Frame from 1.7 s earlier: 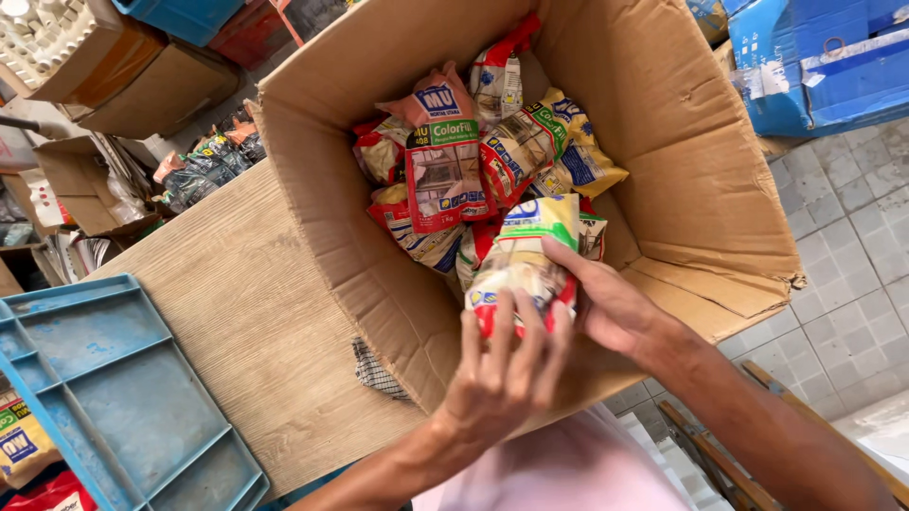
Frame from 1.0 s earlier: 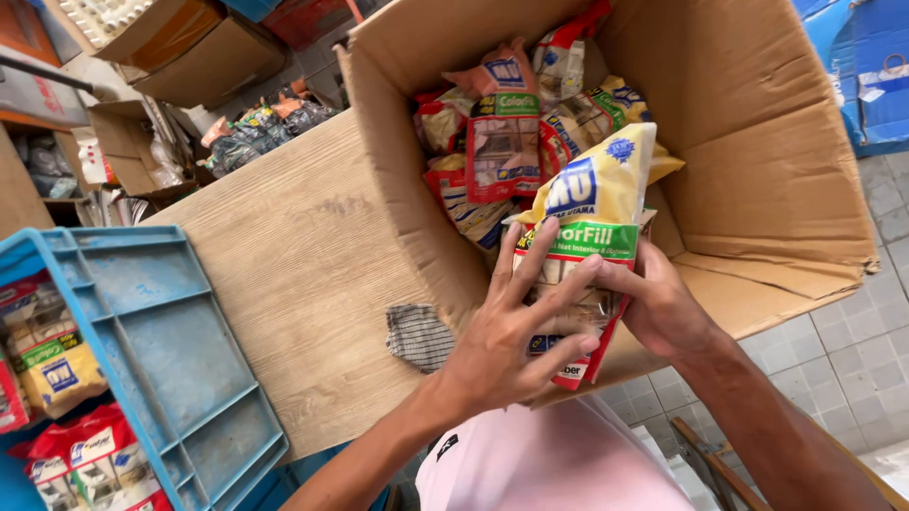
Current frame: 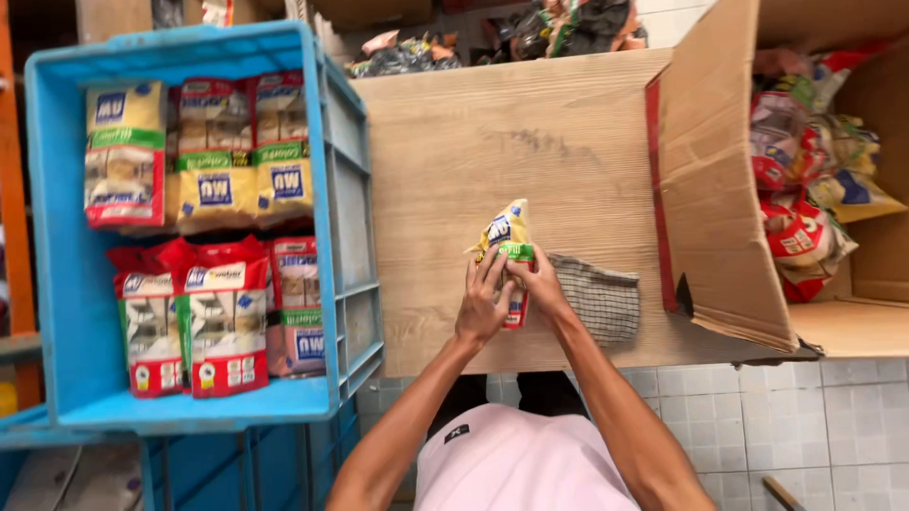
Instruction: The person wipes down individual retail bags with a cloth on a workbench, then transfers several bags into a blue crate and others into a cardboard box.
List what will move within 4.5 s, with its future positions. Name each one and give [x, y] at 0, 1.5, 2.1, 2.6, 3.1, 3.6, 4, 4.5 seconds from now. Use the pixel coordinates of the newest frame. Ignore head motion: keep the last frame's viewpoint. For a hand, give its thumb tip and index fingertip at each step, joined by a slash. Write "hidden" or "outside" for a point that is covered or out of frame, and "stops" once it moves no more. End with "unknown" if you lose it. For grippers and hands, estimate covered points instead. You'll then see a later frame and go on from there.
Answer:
yellow ColorFill grout bag: [507, 263] [492, 259] [511, 252] [472, 268] [484, 266] stops
left hand: [514, 284]/[507, 254] [494, 285]/[468, 261] [495, 279]/[495, 256] [459, 267]/[457, 270] [484, 271]/[474, 247] [495, 268]/[496, 243] [493, 266]/[491, 238] [484, 297]/[481, 277]
right hand: [494, 264]/[514, 240] [494, 299]/[520, 279] [509, 297]/[532, 270] [487, 314]/[499, 281] [499, 289]/[494, 266] [497, 275]/[493, 251] [504, 270]/[490, 251] [484, 316]/[486, 287]

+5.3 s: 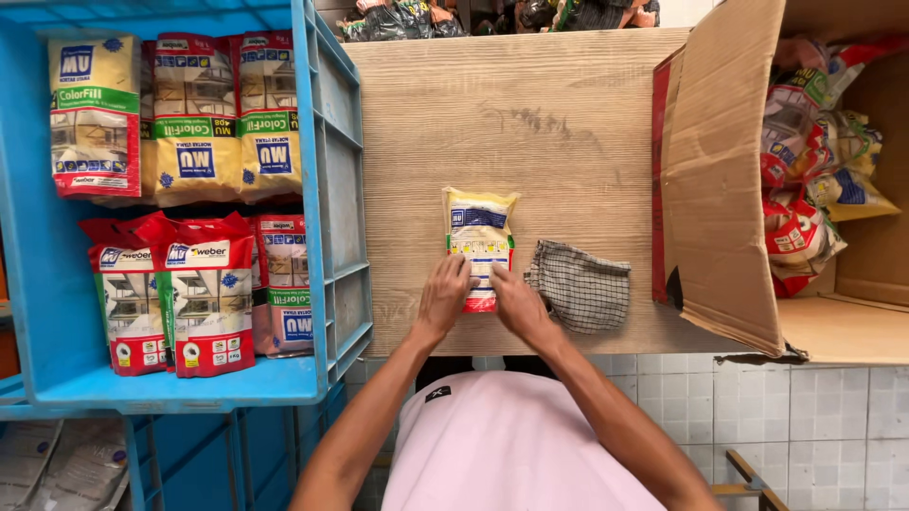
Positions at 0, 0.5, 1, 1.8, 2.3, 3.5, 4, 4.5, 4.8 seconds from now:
left hand: [478, 284]/[470, 265] [476, 284]/[473, 258] [477, 286]/[470, 263] [471, 313]/[476, 276] [464, 305]/[484, 270] [491, 295]/[476, 252] [507, 299]/[476, 244] stops
right hand: [502, 294]/[486, 285] [500, 308]/[485, 274] [486, 290]/[481, 265] [488, 311]/[477, 281] [489, 310]/[481, 276] [485, 285]/[489, 256] [501, 246]/[503, 234] [511, 229]/[509, 230] [509, 225]/[510, 233]

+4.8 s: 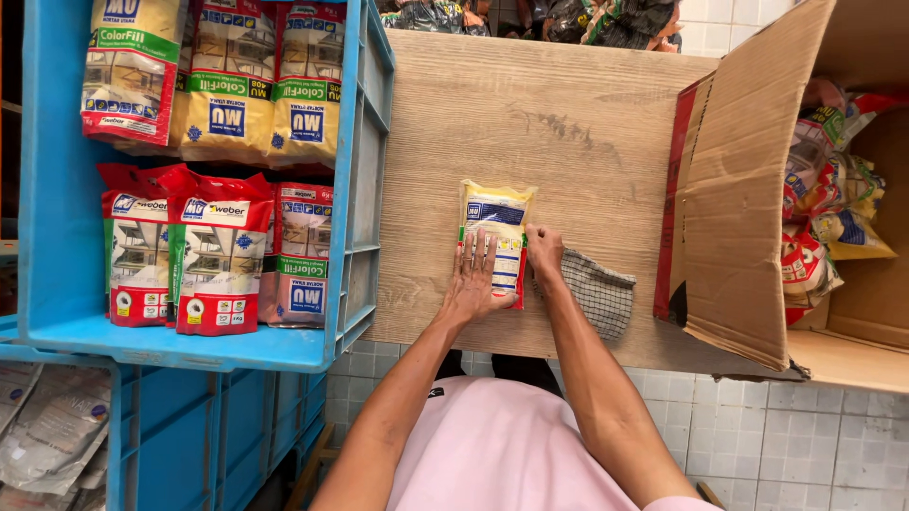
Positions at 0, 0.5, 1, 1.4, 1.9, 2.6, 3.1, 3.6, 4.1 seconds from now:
left hand: [516, 299]/[494, 238] [516, 300]/[492, 239] [490, 260]/[476, 215] [484, 246]/[480, 222] [479, 247]/[486, 210] [481, 246]/[495, 206] [466, 253]/[485, 231] [480, 278]/[474, 258] [480, 281]/[487, 258]
right hand: [526, 225]/[524, 233] [485, 236]/[486, 212] [481, 281]/[491, 254] [468, 286]/[489, 250] [467, 286]/[489, 248] [466, 285]/[488, 244] [472, 290]/[493, 256] [485, 298]/[494, 275] [484, 293]/[491, 268]

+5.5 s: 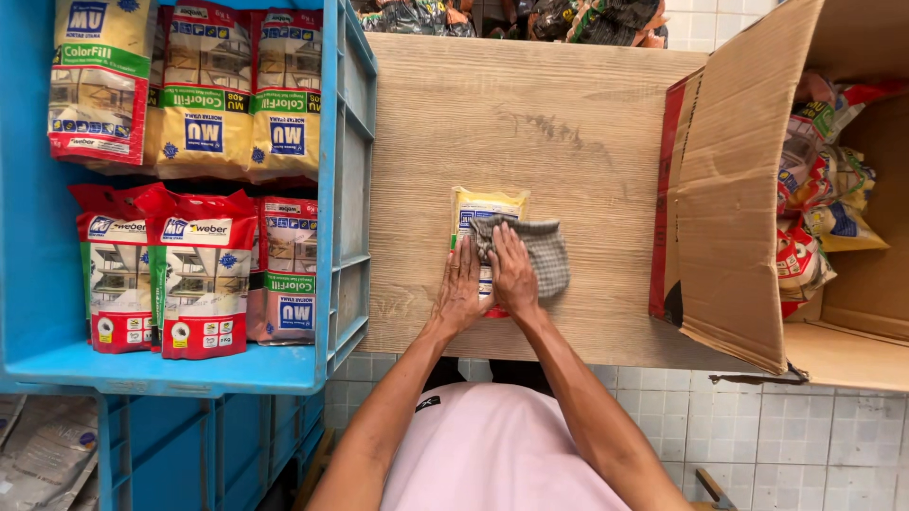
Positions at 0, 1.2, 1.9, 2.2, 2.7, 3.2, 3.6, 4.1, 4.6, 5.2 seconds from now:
grey checkered cloth: [527, 254] [505, 221] [496, 214] [540, 221] [534, 222] [555, 227] [562, 223] [557, 234] [556, 257] [565, 291]
right hand: [489, 251]/[494, 227] [460, 227]/[465, 207] [446, 223]/[449, 197] [505, 217]/[504, 204] [490, 219]/[492, 204] [511, 226]/[518, 210] [515, 211]/[522, 194] [517, 225]/[519, 208] [522, 246]/[517, 227] [533, 281]/[528, 261]

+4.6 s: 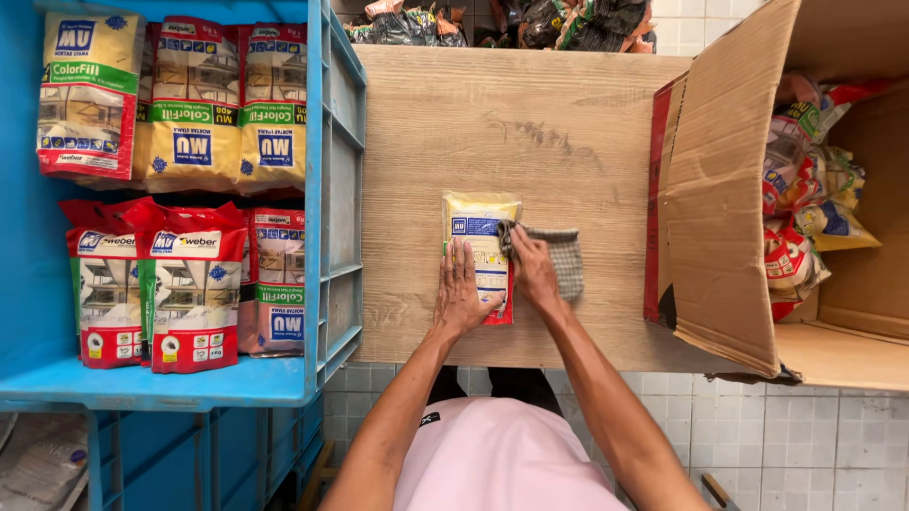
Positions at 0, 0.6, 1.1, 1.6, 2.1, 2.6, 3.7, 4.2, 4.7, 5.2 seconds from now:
grey checkered cloth: [548, 261] [558, 295] [550, 319] [556, 320] [554, 327] [545, 288] [493, 227] [487, 258] [483, 254] [505, 236]
left hand: [504, 296]/[467, 244] [500, 287]/[469, 244] [500, 286]/[470, 243] [501, 287]/[471, 243] [500, 287]/[469, 243] [499, 287]/[469, 243] [504, 307]/[493, 280] [501, 304]/[492, 306] [502, 308]/[491, 317] [504, 313]/[498, 291]
right hand: [514, 251]/[509, 232] [526, 285]/[521, 266] [517, 322]/[508, 306] [525, 329]/[509, 316] [525, 331]/[514, 315] [510, 266]/[511, 248] [449, 255]/[442, 253] [451, 305]/[461, 303] [450, 296]/[452, 297] [459, 256]/[453, 235]

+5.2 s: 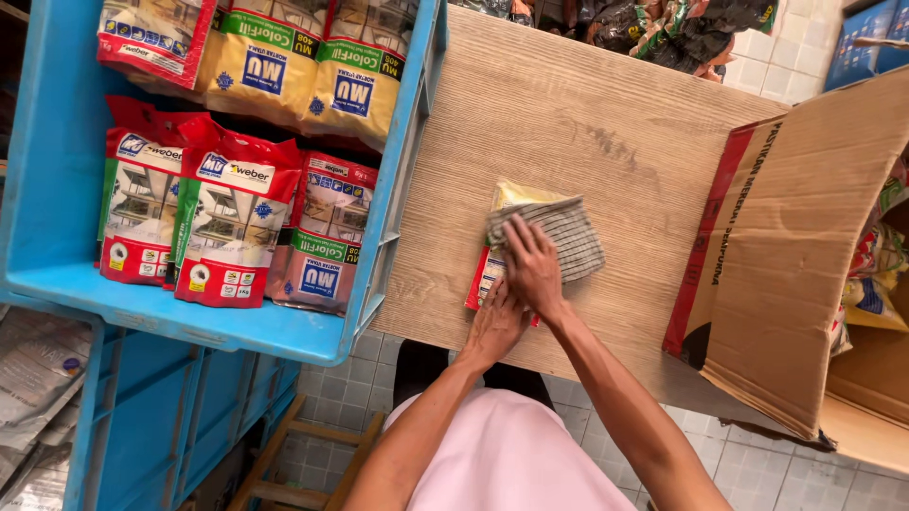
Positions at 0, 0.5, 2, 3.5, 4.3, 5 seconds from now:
grey checkered cloth: [554, 238] [557, 231] [549, 248] [555, 283] [573, 272] [567, 289]
left hand: [532, 314]/[531, 291] [532, 312]/[527, 280] [533, 320]/[541, 312] [525, 244]/[524, 210] [492, 250]/[520, 208] [489, 249]/[520, 207]
right hand: [502, 248]/[501, 225] [512, 232]/[513, 211] [505, 277]/[492, 256] [500, 306]/[500, 273] [522, 251]/[538, 222] [517, 280]/[524, 250]

